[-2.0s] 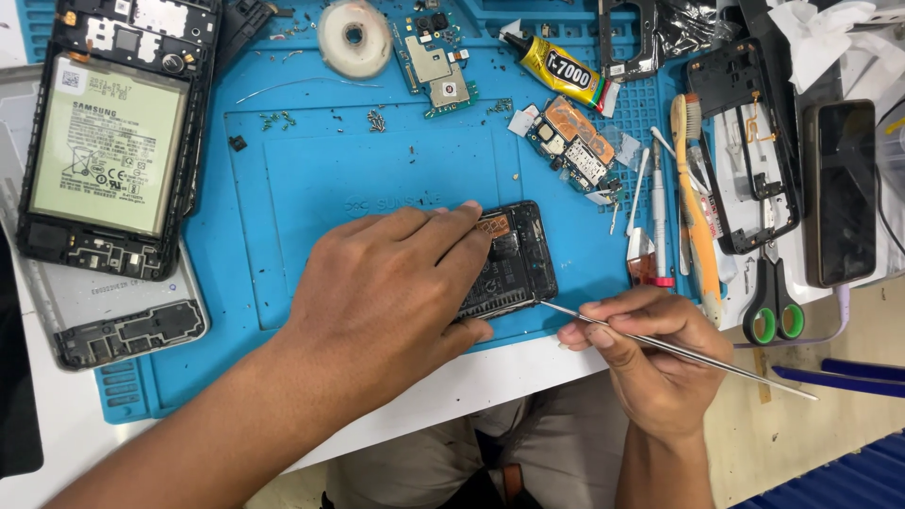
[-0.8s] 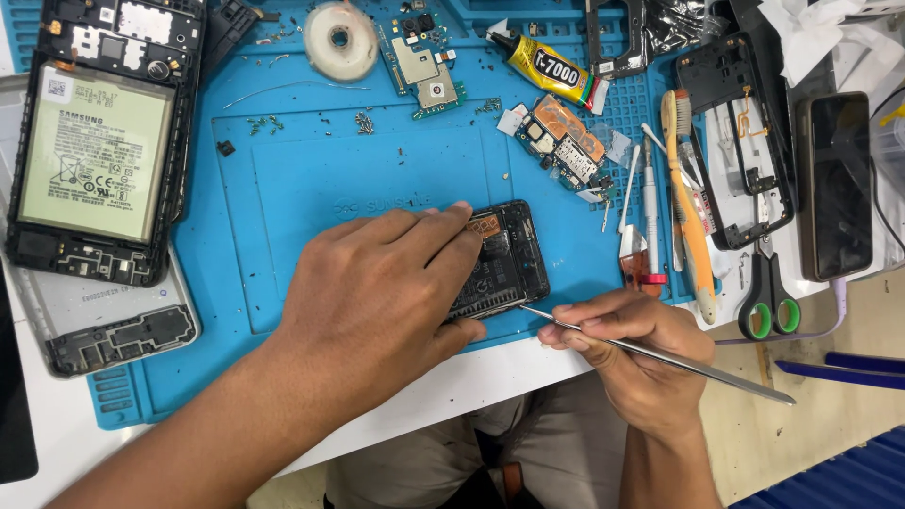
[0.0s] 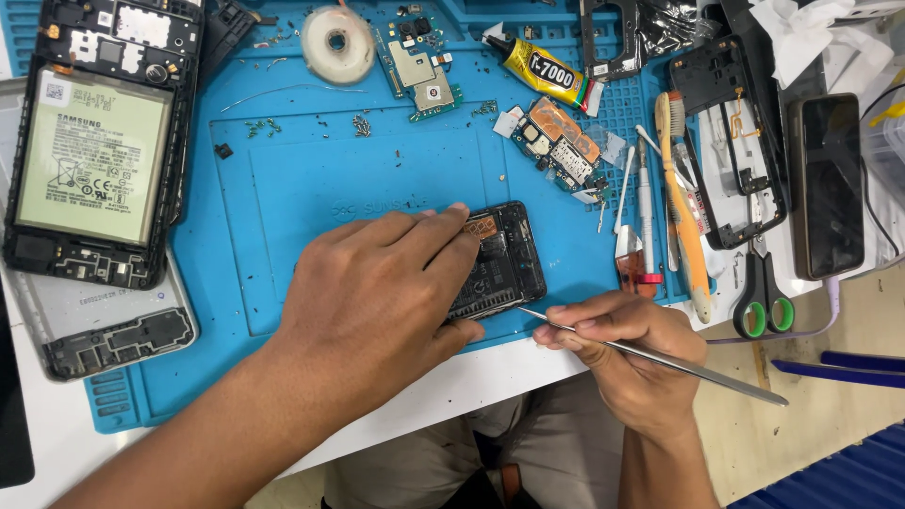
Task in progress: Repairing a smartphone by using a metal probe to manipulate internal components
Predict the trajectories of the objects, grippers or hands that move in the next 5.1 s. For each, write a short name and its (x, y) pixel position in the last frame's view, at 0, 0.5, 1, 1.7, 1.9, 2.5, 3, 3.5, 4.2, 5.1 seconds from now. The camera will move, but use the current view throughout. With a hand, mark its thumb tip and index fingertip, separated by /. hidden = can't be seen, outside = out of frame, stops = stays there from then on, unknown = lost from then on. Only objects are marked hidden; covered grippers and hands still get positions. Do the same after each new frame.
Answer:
left hand: (473, 335)/(481, 229) (473, 334)/(479, 229) (475, 335)/(477, 231) (475, 337)/(478, 230) (475, 335)/(477, 231) (472, 332)/(481, 225) (475, 333)/(478, 227) (475, 335)/(476, 230) (475, 337)/(477, 229) (511, 275)/(505, 286)

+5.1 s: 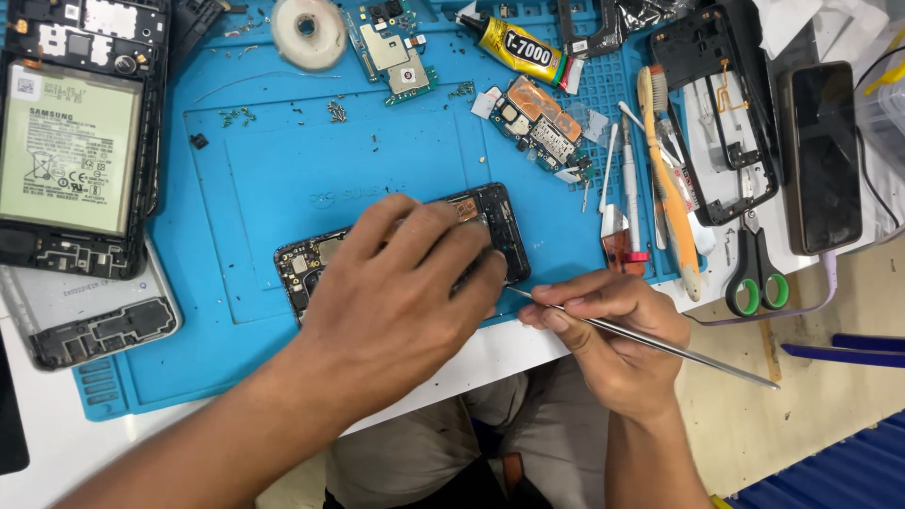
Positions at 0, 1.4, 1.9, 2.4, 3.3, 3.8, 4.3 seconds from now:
left hand: (485, 253)/(480, 265) (477, 279)/(485, 297) (433, 299)/(479, 297) (448, 274)/(459, 291) (454, 255)/(448, 257) (507, 391)/(500, 398) (482, 425)/(492, 438)

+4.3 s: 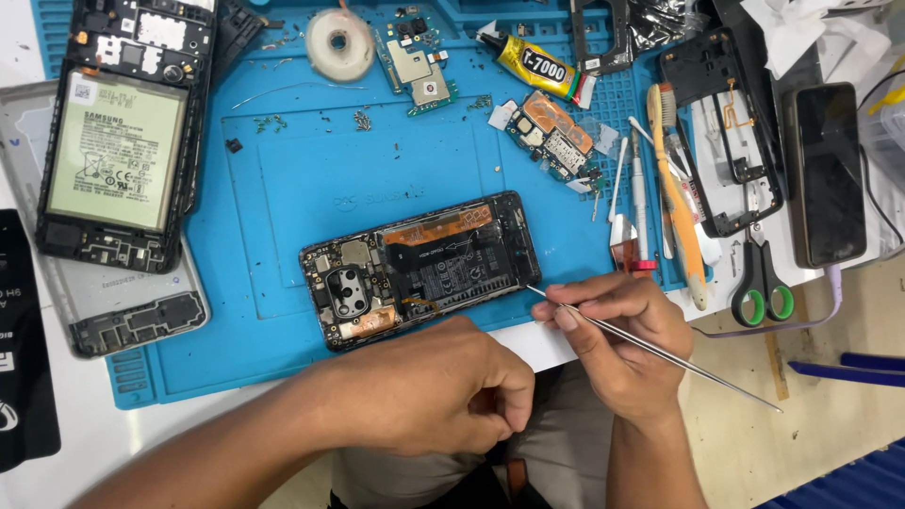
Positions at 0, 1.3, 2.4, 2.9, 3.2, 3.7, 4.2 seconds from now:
long silver metal tweezers: (652, 348) (656, 342) (632, 313) (607, 255) (613, 259) (621, 284) (645, 294)
left hand: (496, 425)/(506, 439) (496, 492)/outside (503, 270)/(510, 246) (524, 310)/(532, 288) (515, 312)/(518, 300) (503, 305)/(481, 316) (493, 287)/(471, 314)
right hand: (562, 317)/(584, 315) (569, 314)/(585, 313) (612, 308)/(624, 298) (612, 262)/(597, 246) (610, 264)/(588, 260) (603, 272)/(615, 267) (602, 291)/(614, 286)

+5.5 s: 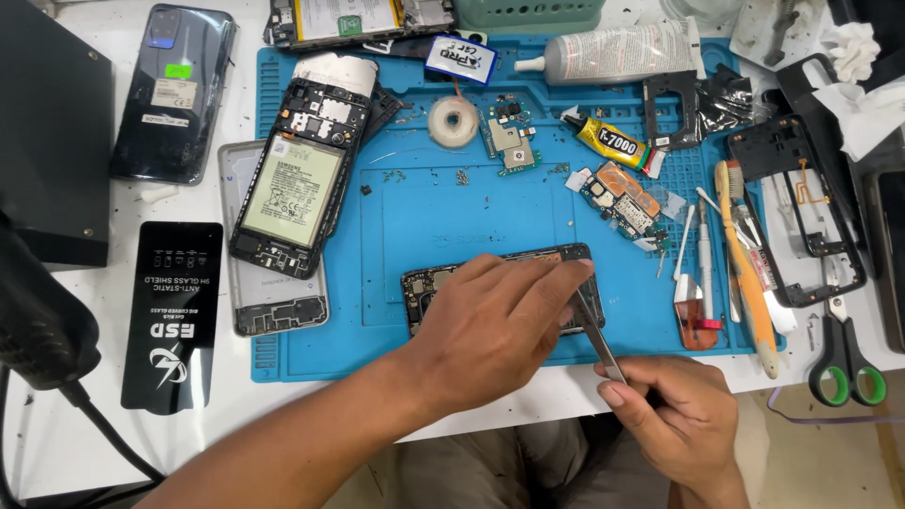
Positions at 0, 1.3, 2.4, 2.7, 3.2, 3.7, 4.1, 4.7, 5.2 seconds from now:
long silver metal tweezers: (600, 346) (615, 373) (631, 410) (632, 409) (630, 408) (631, 414) (630, 423) (618, 429) (606, 427)
left hand: (565, 299)/(582, 268) (610, 345)/(608, 346) (596, 353)/(595, 355) (592, 351)/(597, 350) (590, 353)/(595, 354) (591, 368)/(592, 361) (587, 383)/(580, 373) (557, 380)/(554, 385) (549, 387)/(554, 379)
right hand: (608, 385)/(604, 368) (620, 382)/(607, 376) (627, 381)/(605, 374) (627, 379)/(606, 371) (623, 375)/(609, 360) (635, 393)/(603, 375) (631, 405)/(607, 373) (618, 404)/(604, 362) (617, 399)/(604, 356)

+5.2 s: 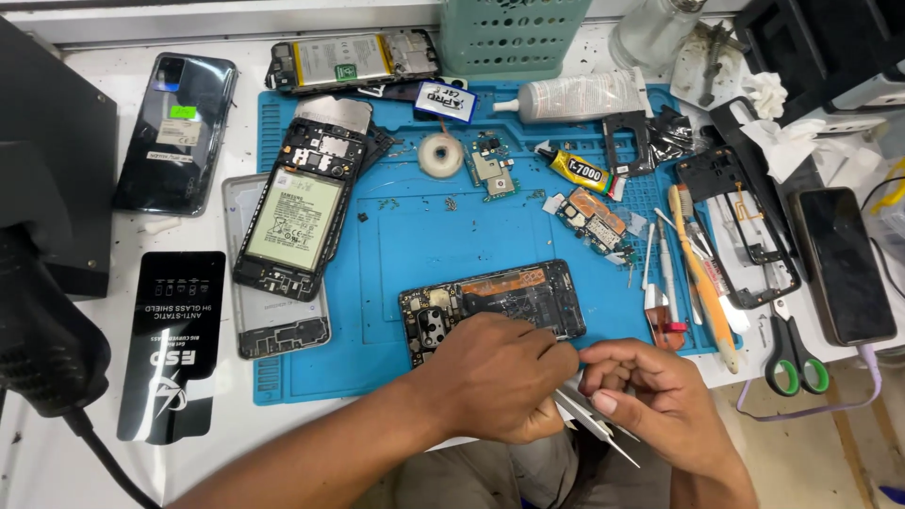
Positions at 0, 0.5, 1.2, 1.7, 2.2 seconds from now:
long silver metal tweezers: (588, 421) (603, 412) (603, 402) (582, 379) (595, 371)
left hand: (535, 387)/(539, 378) (555, 386)/(541, 381) (544, 372)/(550, 375) (535, 359)/(552, 358) (573, 356)/(568, 365)
right hand: (597, 396)/(582, 358) (607, 398)/(587, 362) (604, 392)/(587, 360) (604, 395)/(591, 358) (630, 377)/(626, 358)

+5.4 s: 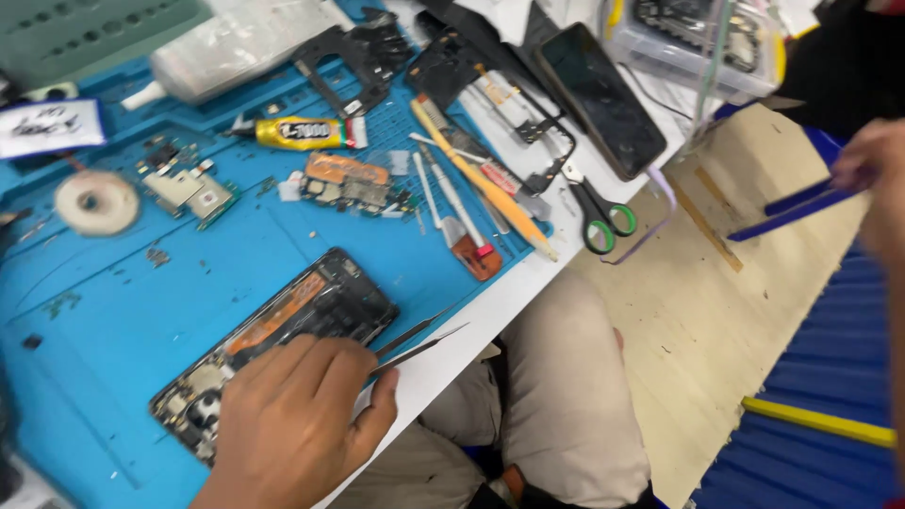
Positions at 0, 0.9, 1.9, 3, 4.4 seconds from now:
long silver metal tweezers: (399, 351) hidden (489, 363) (486, 359) (480, 361)
left hand: (394, 368)/(368, 376) (391, 399)/(387, 410) (354, 340)/(348, 310) (361, 343)/(358, 296) (356, 342)/(360, 300)
right hand: (874, 136)/(853, 159) (478, 376)/(432, 365) (422, 325)/(440, 331) (426, 325)/(442, 328) (422, 318)/(441, 329)

